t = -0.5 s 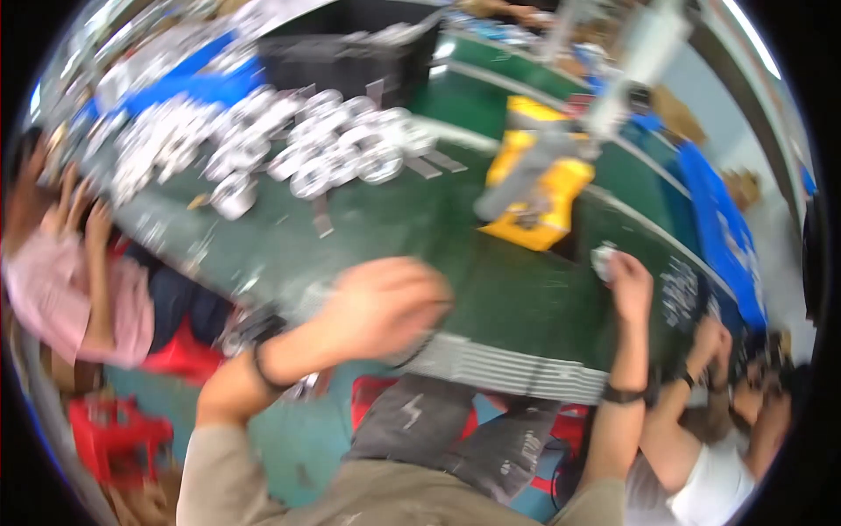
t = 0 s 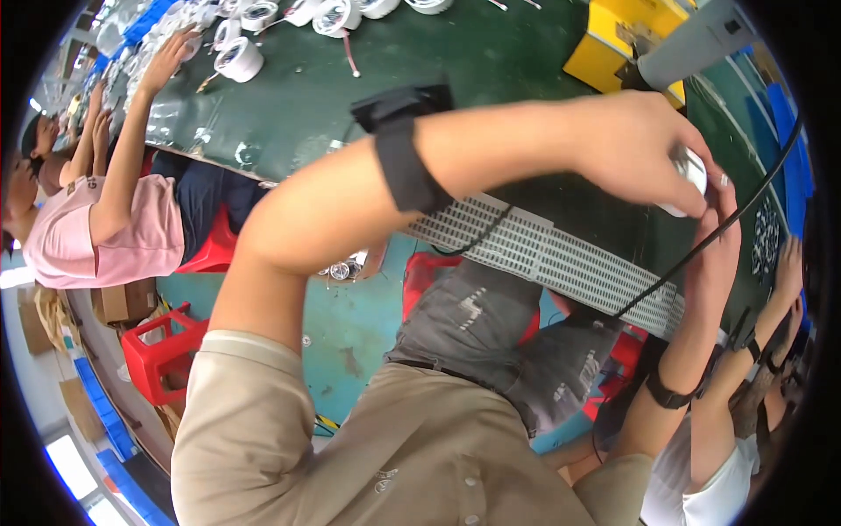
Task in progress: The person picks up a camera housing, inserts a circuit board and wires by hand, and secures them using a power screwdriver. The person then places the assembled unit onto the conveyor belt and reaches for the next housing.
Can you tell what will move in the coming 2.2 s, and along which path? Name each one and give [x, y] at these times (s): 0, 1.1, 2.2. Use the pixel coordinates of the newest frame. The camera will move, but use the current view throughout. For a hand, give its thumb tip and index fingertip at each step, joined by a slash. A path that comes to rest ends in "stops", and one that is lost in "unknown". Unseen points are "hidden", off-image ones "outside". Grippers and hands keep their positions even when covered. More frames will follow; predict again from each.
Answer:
white camera housing with wires: [687, 178] [643, 161] [645, 173]
small dark circuit board: hidden [654, 218] [652, 177]
left hand: [693, 212]/[692, 175] [644, 120]/[664, 135] [652, 159]/[671, 151]
right hand: [723, 210]/[707, 164] [659, 191]/[656, 201] [650, 187]/[656, 170]

